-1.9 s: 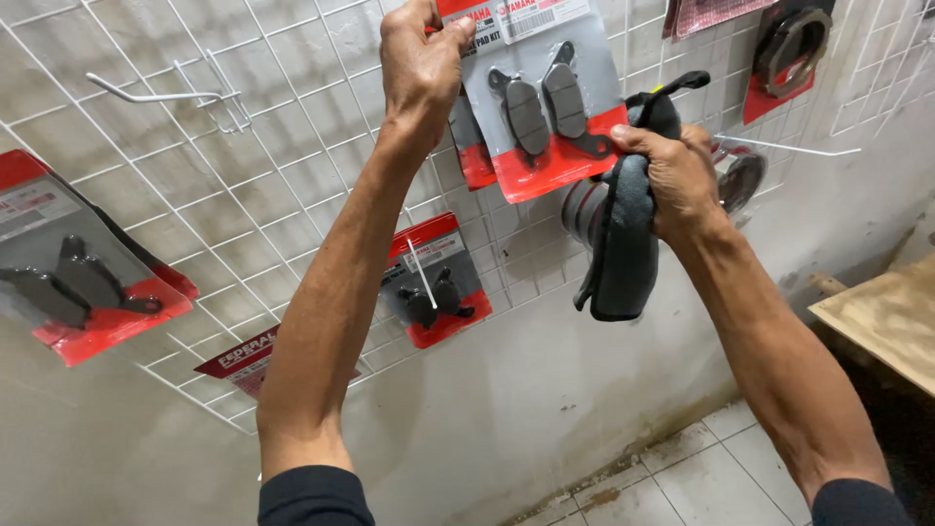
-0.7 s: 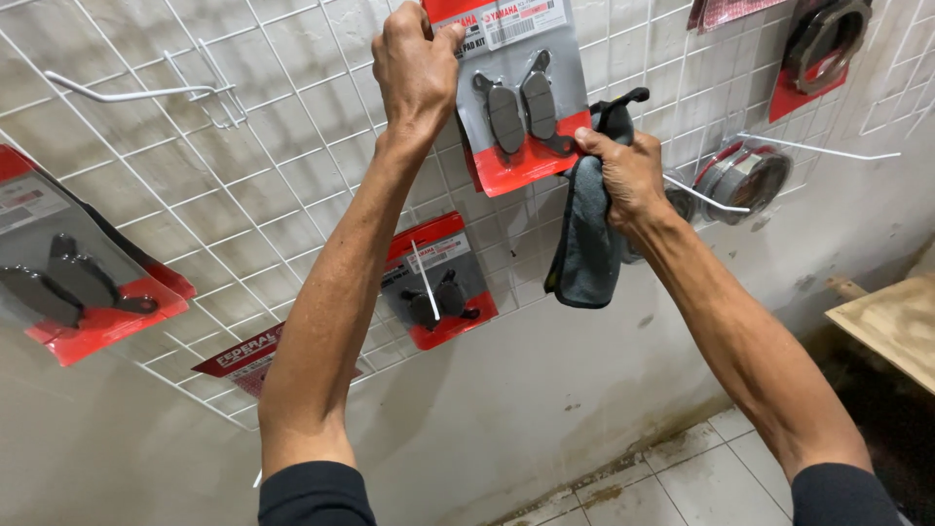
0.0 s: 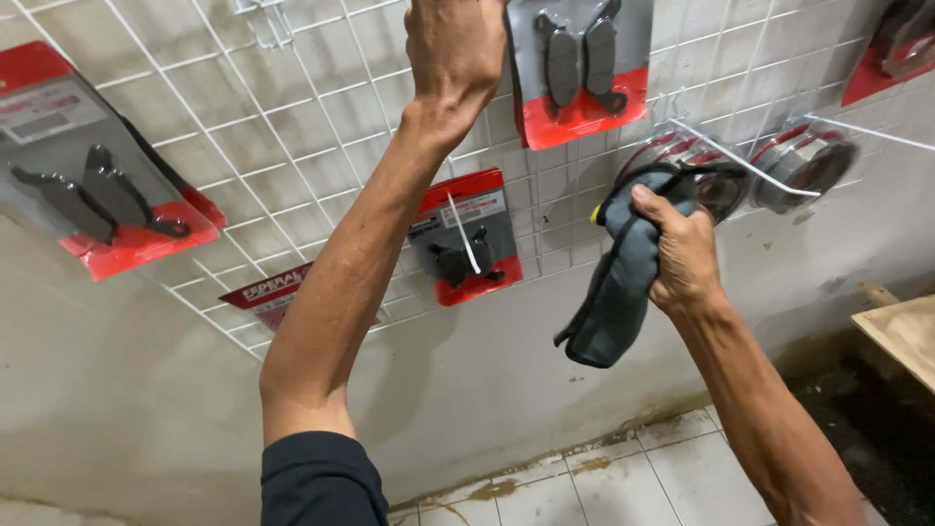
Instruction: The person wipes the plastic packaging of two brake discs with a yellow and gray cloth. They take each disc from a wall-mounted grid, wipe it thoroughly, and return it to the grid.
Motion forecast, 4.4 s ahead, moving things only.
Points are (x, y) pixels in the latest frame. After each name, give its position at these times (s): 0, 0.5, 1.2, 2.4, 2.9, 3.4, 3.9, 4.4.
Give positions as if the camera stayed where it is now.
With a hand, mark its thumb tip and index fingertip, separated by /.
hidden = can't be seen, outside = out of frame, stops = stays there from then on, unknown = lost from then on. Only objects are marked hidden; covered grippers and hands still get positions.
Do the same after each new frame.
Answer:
red and gray Yamaha brake pad pack: (581, 51) (566, 104) stops
yellow and gray cloth: (625, 270) (620, 384) (547, 464) (557, 496) (529, 494) (566, 477) (699, 406) (732, 270)
left hand: outside/(483, 9) (473, 241)/(464, 223) (527, 453)/(530, 425) (502, 448)/(506, 435) (496, 433)/(499, 408) (511, 449)/(500, 420) (628, 352)/(613, 320) (670, 217)/(626, 187)
right hand: (643, 195)/(637, 198) (658, 333)/(632, 319) (570, 436)/(558, 428) (623, 491)/(622, 500) unknown

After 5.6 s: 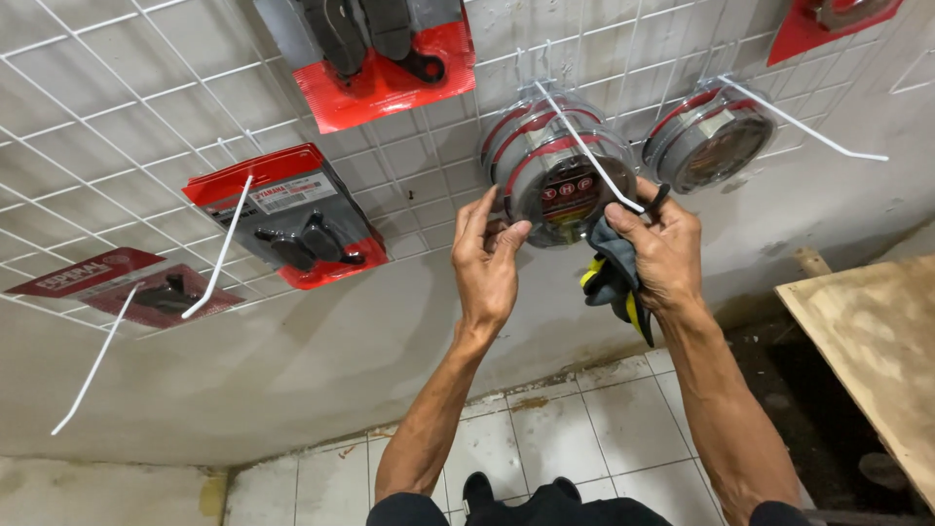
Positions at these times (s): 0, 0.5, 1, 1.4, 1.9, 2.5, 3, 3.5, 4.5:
yellow and gray cloth: (617, 273) (633, 294) (654, 336) (671, 358) (640, 434) (582, 459) (727, 392) (655, 299) (691, 312)
brake disc in round clear package: (567, 190) (582, 215) (605, 262) (626, 283) (587, 355) (489, 344) (544, 343) (632, 311) (700, 268)
left hand: (528, 221)/(499, 184) (544, 251)/(509, 207) (558, 305)/(530, 255) (575, 340)/(542, 282) (554, 418)/(553, 337) (450, 360)/(482, 317) (517, 362)/(531, 324) (593, 310)/(633, 289) (641, 280)/(675, 256)
right hand: (610, 211)/(628, 182) (630, 236)/(641, 208) (658, 288)/(657, 246) (675, 311)/(670, 278) (647, 378)/(631, 352) (634, 358)/(627, 364) (785, 370)/(765, 356) (666, 316)/(663, 272) (719, 329)/(699, 305)

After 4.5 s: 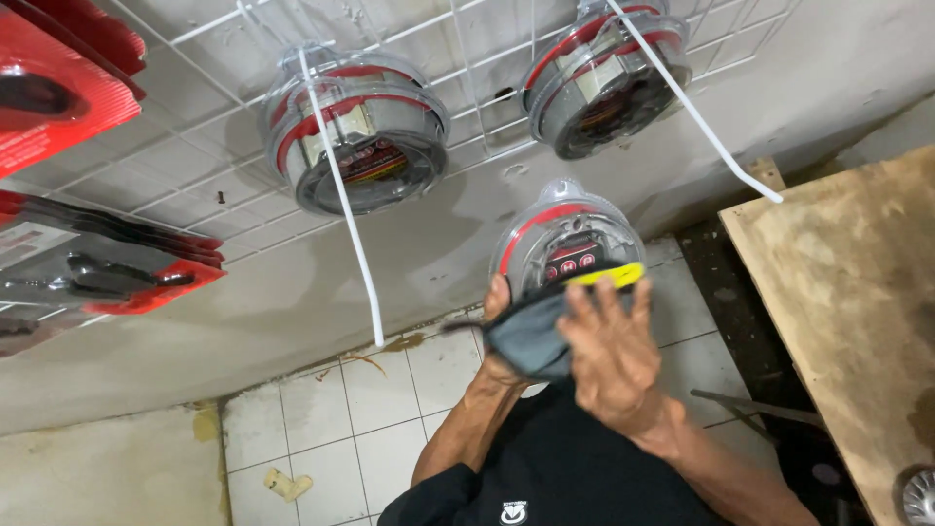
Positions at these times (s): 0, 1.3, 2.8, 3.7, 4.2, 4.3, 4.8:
yellow and gray cloth: (548, 324) (653, 300) (689, 271) (610, 317) (607, 374) (594, 366) (640, 326)
brake disc in round clear package: (570, 260) (614, 336) (638, 291) (578, 335) (566, 362) (559, 358) (577, 335)
left hand: (496, 282)/(547, 242) (551, 326)/(607, 299) (575, 286)/(628, 242) (533, 342)/(576, 300) (540, 330)/(572, 336) (520, 332)/(563, 354) (512, 315)/(573, 325)
right hand: (576, 345)/(558, 315) (671, 300)/(670, 265) (684, 271)/(687, 218) (640, 304)/(627, 277) (552, 331)/(540, 275) (572, 323)/(545, 263) (687, 239)/(667, 215)

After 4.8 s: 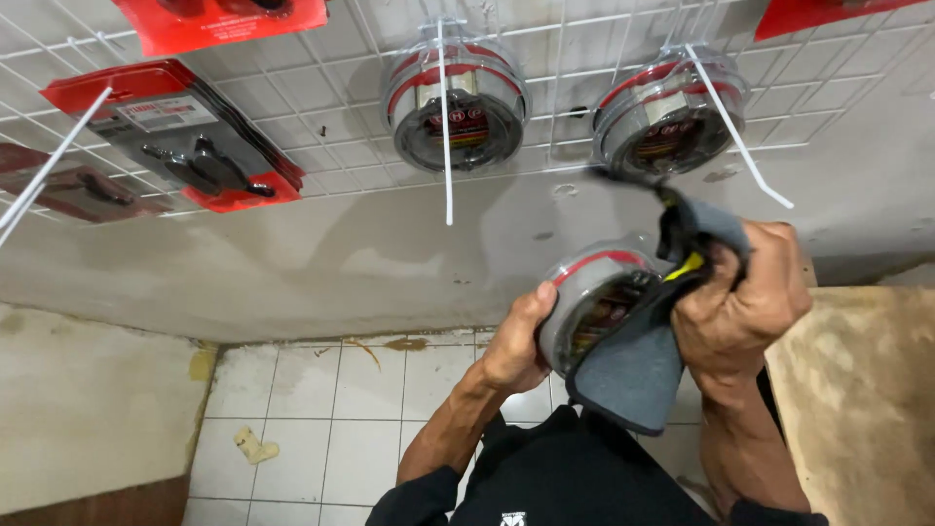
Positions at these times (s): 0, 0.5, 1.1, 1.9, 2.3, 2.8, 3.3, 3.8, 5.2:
yellow and gray cloth: (657, 314) (600, 308) (560, 298) (572, 299) (580, 298) (603, 257) (585, 267) (566, 303) (607, 284)
brake disc in round clear package: (596, 310) (576, 300) (576, 283) (576, 260) (568, 267) (549, 282) (571, 331) (568, 270) (593, 363)
left hand: (544, 275)/(595, 302) (508, 271)/(578, 258) (526, 284)/(583, 280) (477, 259)/(565, 240) (488, 268)/(571, 264) (530, 317)/(555, 273) (551, 345)/(527, 328) (541, 306)/(573, 293) (577, 371)/(571, 351)
right hand: (725, 240)/(712, 224) (621, 312)/(616, 274) (552, 326)/(553, 286) (564, 352)/(551, 300) (601, 325)/(580, 281) (617, 299)/(642, 252) (621, 290)/(617, 253) (592, 337)/(575, 293) (611, 303)/(615, 311)

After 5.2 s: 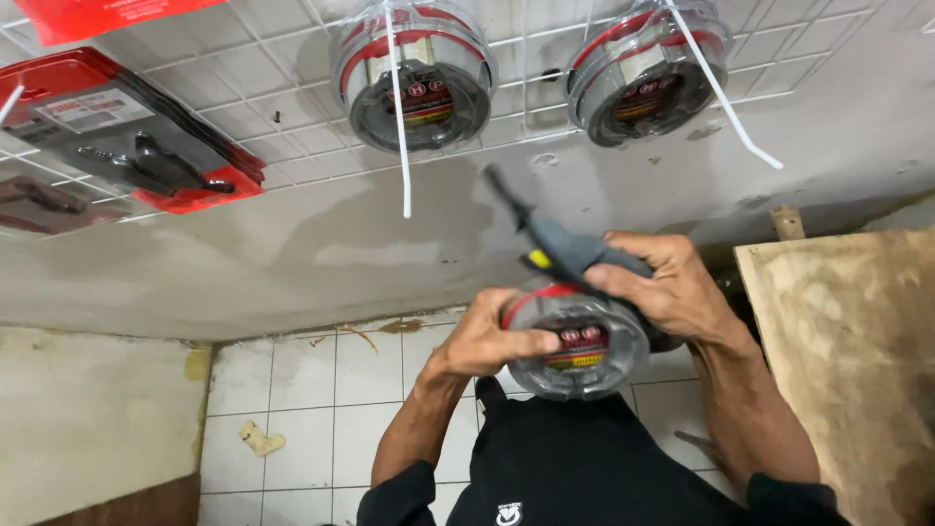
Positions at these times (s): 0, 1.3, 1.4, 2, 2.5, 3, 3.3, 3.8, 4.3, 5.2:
yellow and gray cloth: (584, 260) (653, 268) (640, 276) (652, 256) (588, 272) (529, 258) (554, 319) (592, 237) (583, 228) (533, 248)
brake disc in round clear package: (574, 342) (533, 357) (525, 361) (524, 312) (511, 301) (519, 324) (492, 268) (512, 283) (521, 286) (530, 311)
left hand: (559, 352)/(552, 332) (516, 368)/(518, 357) (501, 369)/(509, 352) (512, 322)/(509, 325) (509, 320)/(496, 334) (530, 324)/(512, 330) (495, 298)/(481, 282) (512, 314)/(501, 288) (524, 300)/(517, 301) (536, 309)/(512, 319)
right hand: (590, 279)/(594, 286) (692, 272)/(708, 254) (673, 280)/(689, 327) (642, 275)/(636, 292) (571, 284)/(577, 310) (550, 284)/(539, 250) (545, 320)/(547, 350) (558, 250)/(578, 266) (567, 244)/(585, 260) (546, 270)/(550, 250)

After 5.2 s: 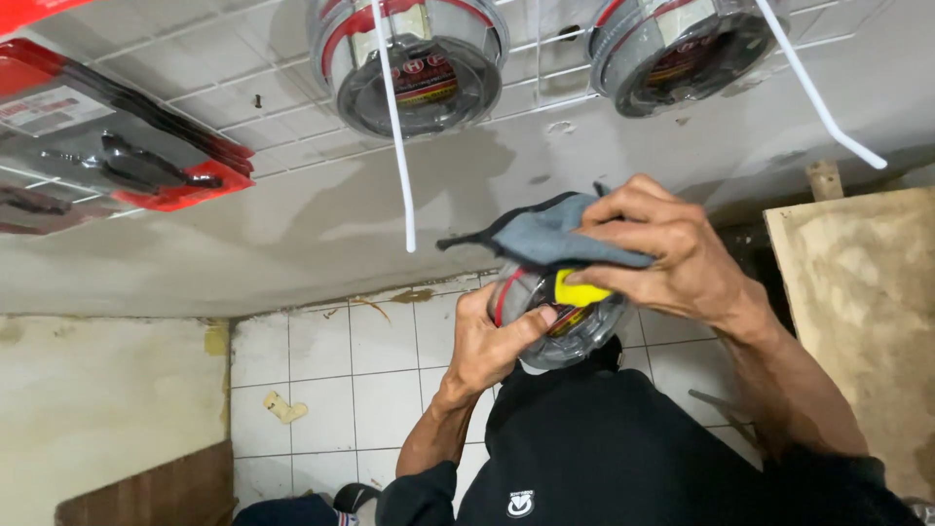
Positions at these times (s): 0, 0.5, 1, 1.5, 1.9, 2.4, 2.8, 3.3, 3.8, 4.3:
yellow and gray cloth: (558, 245) (578, 254) (556, 252) (542, 247) (581, 249) (559, 251) (613, 268) (600, 264) (593, 264) (594, 282)
brake disc in round clear package: (557, 314) (520, 285) (555, 315) (553, 315) (510, 264) (541, 309) (548, 290) (554, 315) (567, 322) (570, 342)
left hand: (563, 313)/(538, 324) (536, 292)/(516, 297) (569, 306)/(546, 311) (569, 321)/(548, 309) (501, 273)/(498, 268) (540, 312)/(528, 305) (518, 354)/(525, 288) (558, 349)/(554, 290) (591, 355)/(577, 306) (585, 362)/(576, 319)
right hand: (574, 270)/(577, 247) (567, 295)/(584, 238) (559, 277)/(580, 217) (540, 282)/(554, 241) (554, 288)/(589, 258) (563, 272)/(574, 238) (599, 260)/(607, 253) (600, 276)/(600, 261) (592, 276)/(596, 260) (605, 286)/(590, 283)

